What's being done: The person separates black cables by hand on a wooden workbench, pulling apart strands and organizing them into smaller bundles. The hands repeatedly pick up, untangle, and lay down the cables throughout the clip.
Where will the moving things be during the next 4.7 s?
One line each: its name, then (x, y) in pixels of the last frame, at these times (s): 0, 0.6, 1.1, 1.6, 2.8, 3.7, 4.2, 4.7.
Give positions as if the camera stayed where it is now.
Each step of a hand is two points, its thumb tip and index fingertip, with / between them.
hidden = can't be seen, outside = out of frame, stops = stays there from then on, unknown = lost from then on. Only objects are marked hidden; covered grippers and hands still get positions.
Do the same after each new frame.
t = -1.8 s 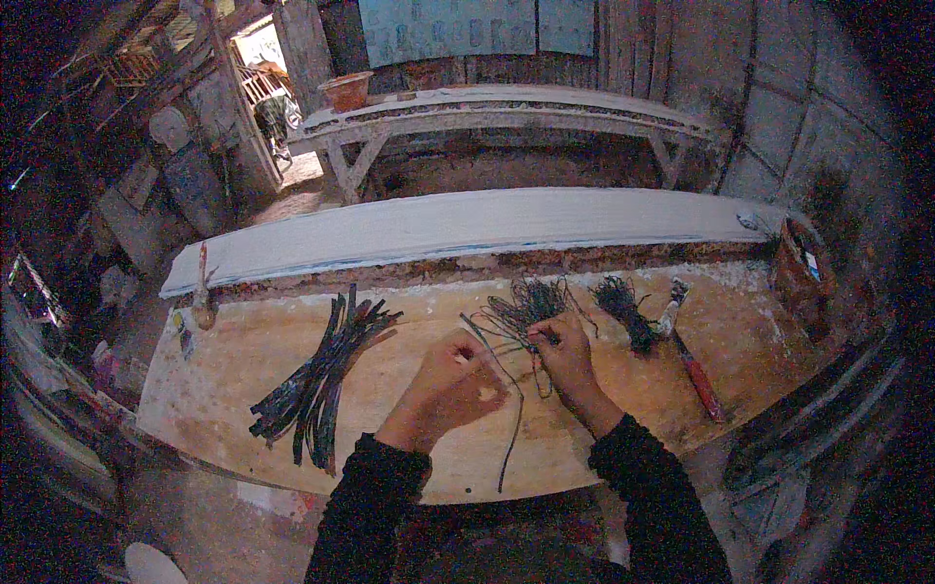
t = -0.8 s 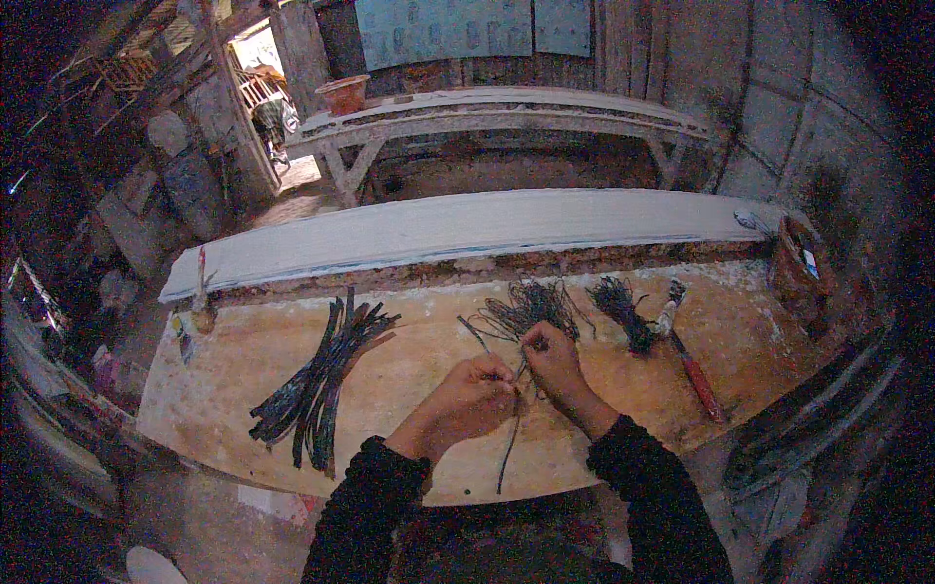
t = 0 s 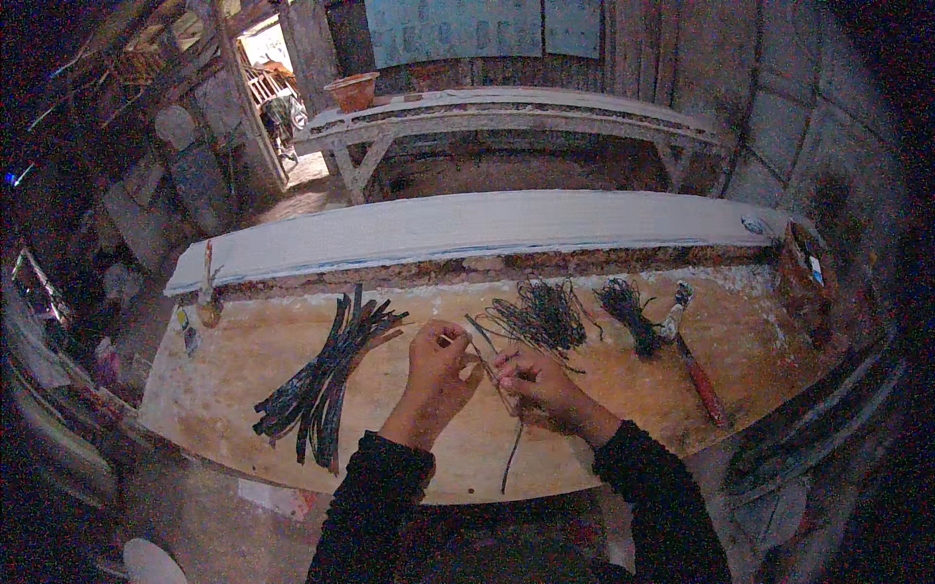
thin black cable loop: (484, 364) (520, 365) (530, 358) (479, 358) (529, 360) (474, 350) (529, 381) (529, 381)
narrow black cable strip: (520, 423) (520, 423) (520, 423) (520, 423) (520, 423) (520, 423) (520, 423) (518, 403)
left hand: (471, 334)/(461, 336) (514, 377)/(513, 379) (516, 383)/(515, 383) (463, 331)/(455, 331) (528, 389)/(524, 390) (447, 323)/(443, 326) (495, 357)/(496, 334) (498, 363)/(497, 358)
right hand: (499, 386)/(501, 380) (521, 351)/(527, 347) (540, 327)/(539, 315) (493, 394)/(494, 387) (535, 335)/(536, 329) (502, 380)/(507, 381) (554, 328)/(561, 328) (558, 320)/(567, 313)

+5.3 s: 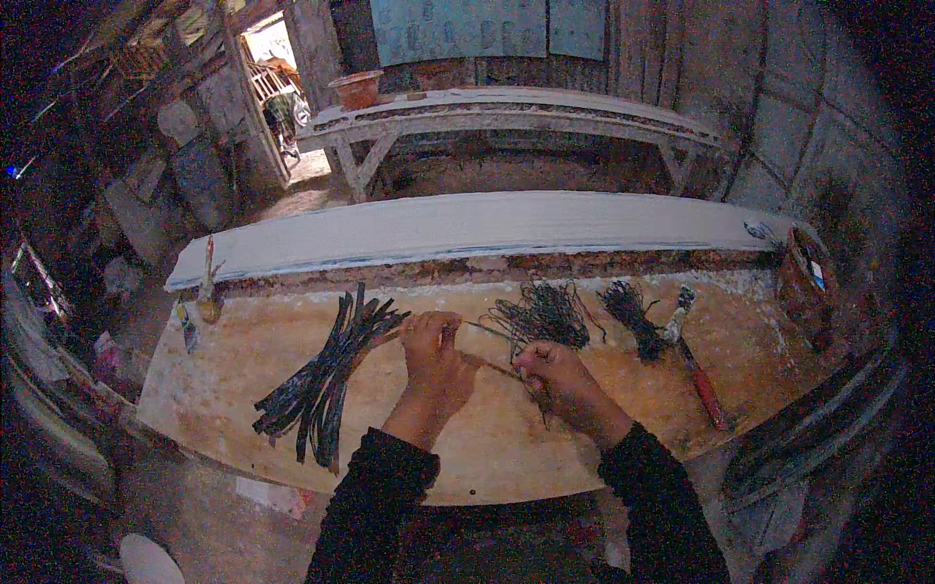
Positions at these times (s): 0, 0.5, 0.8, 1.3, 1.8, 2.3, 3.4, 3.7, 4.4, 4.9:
narrow black cable strip: (514, 342) (515, 320) (527, 314) (499, 297) (512, 304) (515, 306) (476, 314) (476, 316) (454, 333) (475, 319)
left hand: (475, 357)/(461, 330) (465, 350)/(455, 325) (465, 347)/(459, 334) (498, 352)/(499, 352) (509, 356)/(513, 359) (511, 362)/(519, 366) (497, 354)/(500, 361) (496, 350)/(503, 361) (501, 356)/(506, 354) (497, 352)/(498, 352)
right hand: (519, 357)/(523, 372) (584, 310)/(576, 318) (604, 300)/(593, 297) (522, 351)/(523, 347) (515, 359)/(520, 359) (515, 358)/(520, 353) (502, 387)/(500, 368) (504, 378)/(504, 368) (517, 356)/(512, 355) (509, 365)/(508, 372)

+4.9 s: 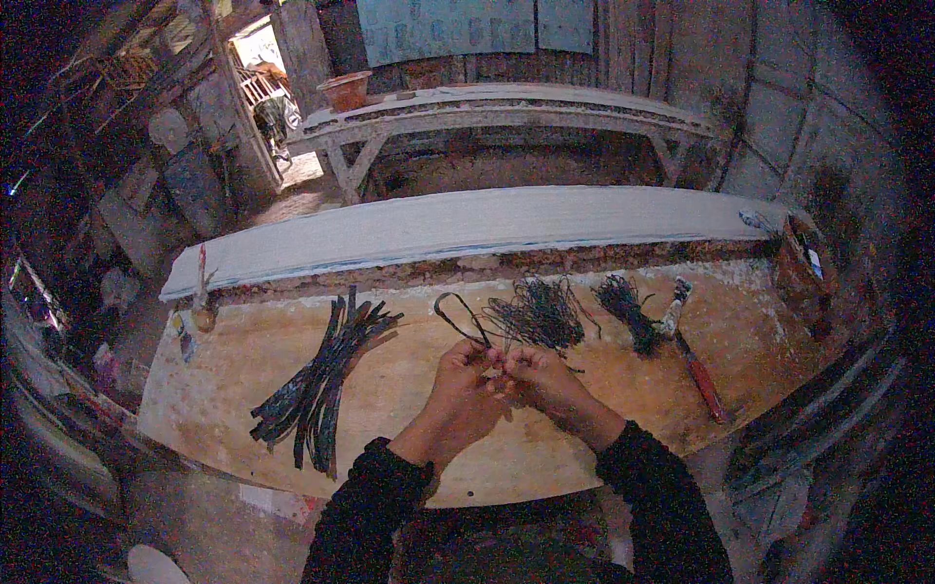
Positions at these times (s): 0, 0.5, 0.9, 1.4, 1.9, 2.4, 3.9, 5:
narrow black cable strip: (460, 317) (509, 324) (505, 361) stops
left hand: (491, 351)/(492, 351) (500, 356)/(497, 353) (503, 360)/(493, 356) (505, 358)/(498, 349) (506, 367)/(499, 358) (506, 362)/(492, 347) (507, 364)/(506, 355) (493, 351)/(492, 352)
right hand: (504, 364)/(503, 371) (508, 364)/(515, 363) (512, 382)/(506, 372) (515, 373)/(508, 359) (509, 358)/(514, 357) (512, 359)/(513, 357) (514, 361)/(516, 362) (509, 358)/(519, 352)

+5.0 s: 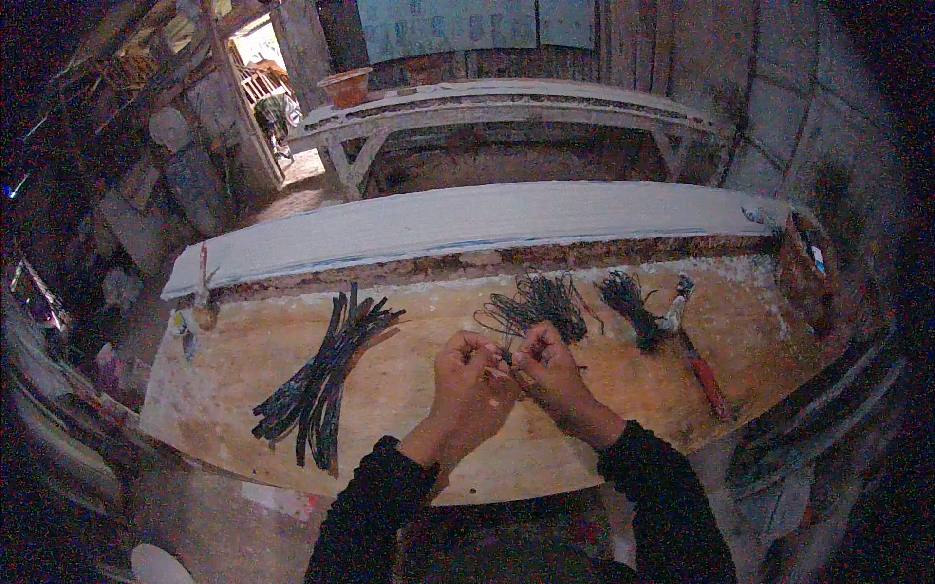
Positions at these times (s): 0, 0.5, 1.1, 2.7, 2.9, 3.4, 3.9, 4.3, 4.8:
narrow black cable strip: (508, 356) (511, 355) (508, 352) (497, 341) (476, 359) (515, 356) (507, 334) (484, 355) (530, 368)
left hand: (495, 348)/(493, 349) (504, 355)/(503, 343) (506, 359)/(507, 353) (474, 337)/(471, 342) (458, 331)/(455, 332) (503, 364)/(504, 362) (476, 343)/(472, 345) (471, 333)/(467, 333) (521, 388)/(519, 386)
right hand: (510, 355)/(521, 349) (524, 346)/(532, 341) (510, 352)/(512, 334) (523, 350)/(523, 340) (496, 393)/(493, 390) (523, 345)/(528, 345) (535, 331)/(535, 327) (505, 391)/(505, 386) (540, 335)/(542, 331)

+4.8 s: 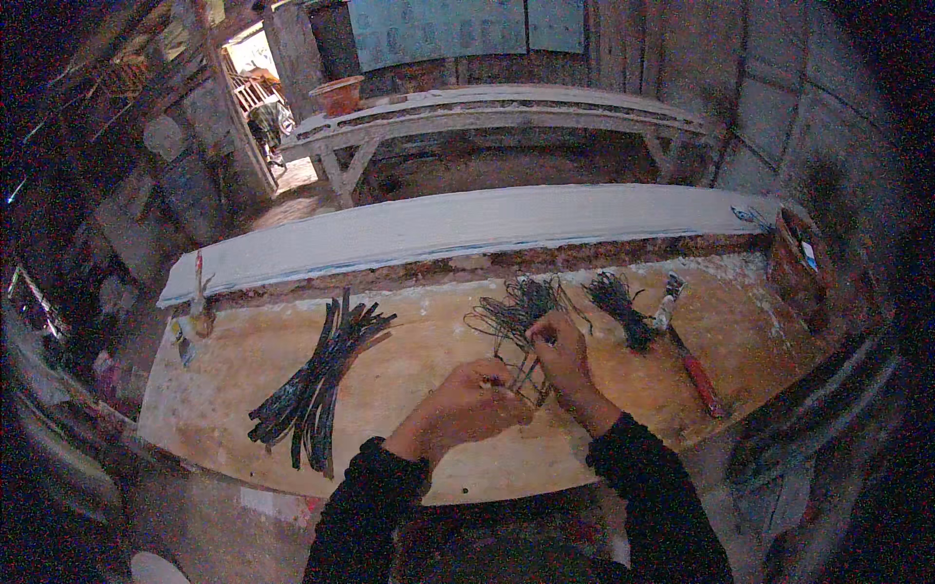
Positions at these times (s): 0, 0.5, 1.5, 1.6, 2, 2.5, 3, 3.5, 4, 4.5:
narrow black cable strip: (523, 371) (483, 340) (503, 341) (492, 338) (473, 362) (525, 366) (496, 336) (476, 372) (527, 365) (485, 336)
left hand: (514, 391)/(512, 389) (461, 334)/(456, 338) (480, 353)/(475, 353) (463, 341)/(457, 341) (462, 339)/(457, 337) (521, 397)/(519, 399) (468, 339)/(464, 338) (466, 340)/(461, 340) (524, 392)/(522, 393) (458, 336)/(454, 335)
right hand: (532, 338)/(534, 334) (510, 355)/(514, 350) (527, 330)/(529, 325) (519, 337)/(522, 335) (493, 393)/(492, 390) (528, 334)/(525, 329) (525, 336)/(527, 330) (484, 407)/(483, 401) (530, 326)/(536, 326) (514, 343)/(514, 337)

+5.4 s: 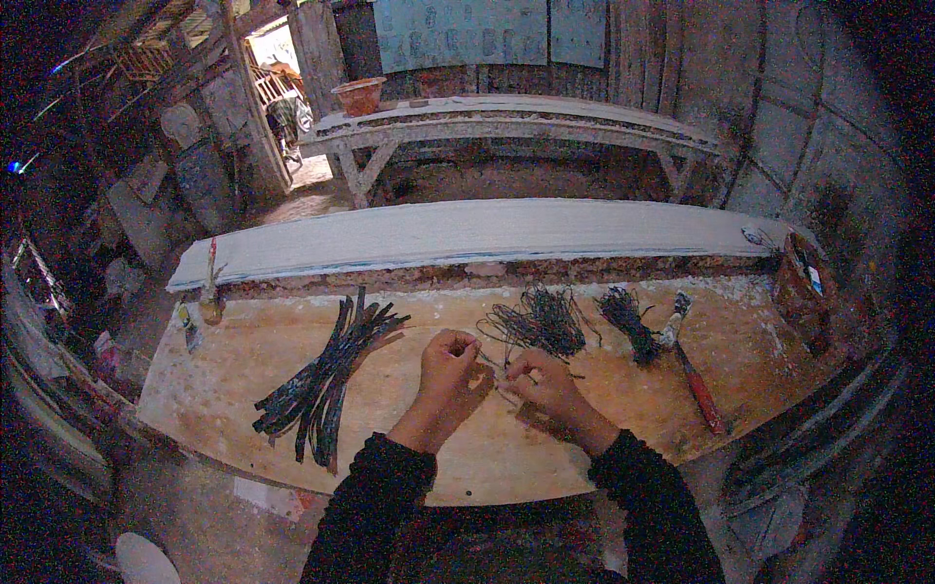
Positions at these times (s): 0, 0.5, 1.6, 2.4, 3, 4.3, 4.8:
thin black cable loop: (528, 386) (528, 386) (528, 386) (528, 386) (550, 358) (563, 369) (563, 369)
narrow black cable strip: (492, 365) (537, 373) (477, 354) (543, 330) hidden hidden hidden
flat black cable strip: hidden hidden hidden hidden (317, 313) (466, 356) (470, 364)
left hand: (484, 347)/(479, 346) (537, 404)/(539, 409) (455, 327)/(452, 331) (358, 374)/(356, 367) (314, 336)/(305, 322) (464, 352)/(473, 342) (465, 356)/(472, 345)
right hand: (504, 383)/(512, 380) (535, 339)/(532, 335) (506, 385)/(510, 383) (553, 335)/(559, 320) (552, 369)/(552, 361) (471, 365)/(472, 361) (470, 365)/(473, 360)

